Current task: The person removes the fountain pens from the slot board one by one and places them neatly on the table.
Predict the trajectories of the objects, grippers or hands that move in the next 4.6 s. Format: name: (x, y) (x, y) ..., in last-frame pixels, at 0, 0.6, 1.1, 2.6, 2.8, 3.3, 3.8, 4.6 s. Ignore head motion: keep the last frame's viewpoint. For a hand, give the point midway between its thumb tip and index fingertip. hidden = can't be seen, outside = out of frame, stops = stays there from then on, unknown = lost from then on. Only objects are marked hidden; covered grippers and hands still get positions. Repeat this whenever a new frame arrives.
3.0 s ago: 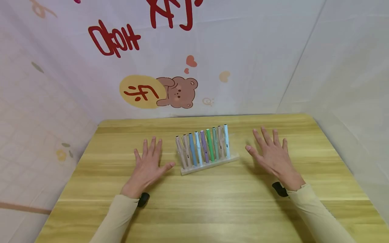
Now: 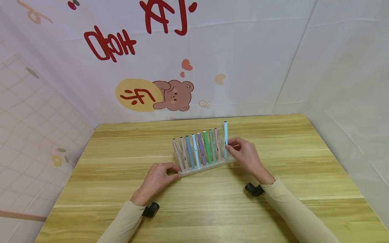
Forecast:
light blue fountain pen: (226, 140) (233, 137) (243, 141) (241, 154) stops
right hand: (227, 146) (234, 144) (243, 148) (243, 158) (243, 158) (243, 159) (243, 159) (243, 156)

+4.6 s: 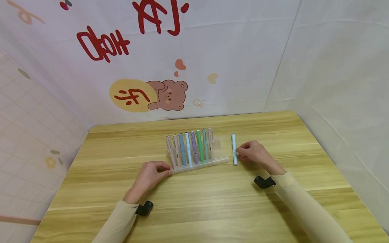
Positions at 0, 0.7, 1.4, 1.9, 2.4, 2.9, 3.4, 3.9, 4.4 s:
beige fountain pen: (211, 144) (211, 144) (211, 144) (211, 144) (216, 139) (226, 134) (238, 132) (242, 135) (244, 140)
right hand: (237, 151) (225, 148) (213, 150) (212, 151) (216, 144) (225, 141) (236, 140) (241, 141) (245, 144)

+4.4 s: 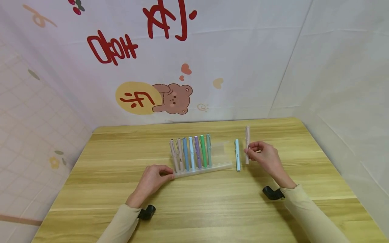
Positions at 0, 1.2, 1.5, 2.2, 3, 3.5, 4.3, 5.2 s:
beige fountain pen: (247, 145) (245, 154) stops
right hand: (248, 150) (246, 159) (245, 160) (245, 160) (244, 160) (244, 163) (247, 156) (235, 153)

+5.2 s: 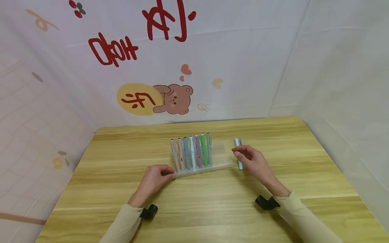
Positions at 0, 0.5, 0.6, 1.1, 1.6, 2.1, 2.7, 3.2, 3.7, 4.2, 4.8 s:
gray-green fountain pen: (210, 149) (210, 149) (210, 149) (210, 149) (209, 150) (210, 149) (214, 149) (217, 149) (226, 150) (236, 149) (245, 149)
right hand: (235, 152) (220, 153) (218, 153) (212, 154) (210, 157) (211, 155) (213, 155) (217, 156) (225, 157) (236, 156) (245, 155)

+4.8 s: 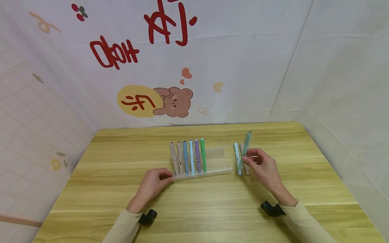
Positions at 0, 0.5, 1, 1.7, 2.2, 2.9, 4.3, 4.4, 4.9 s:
gray-green fountain pen: (245, 151) (250, 148) (252, 148) (253, 151) (252, 153) (250, 156) stops
right hand: (245, 157) (250, 154) (253, 153) (255, 154) (254, 156) (251, 161) (246, 154) (242, 155) (222, 159)

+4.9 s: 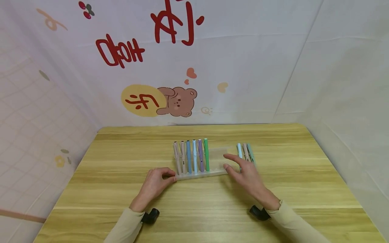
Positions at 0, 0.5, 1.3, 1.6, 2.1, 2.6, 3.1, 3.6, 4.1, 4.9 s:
bright green fountain pen: (207, 155) (207, 155) (207, 155) (207, 156) (207, 155) (208, 154) (209, 153) (211, 153) (217, 152) (229, 153)
right hand: (225, 162) (214, 166) (208, 162) (207, 162) (207, 162) (208, 161) (209, 160) (211, 158) (216, 158) (230, 161)

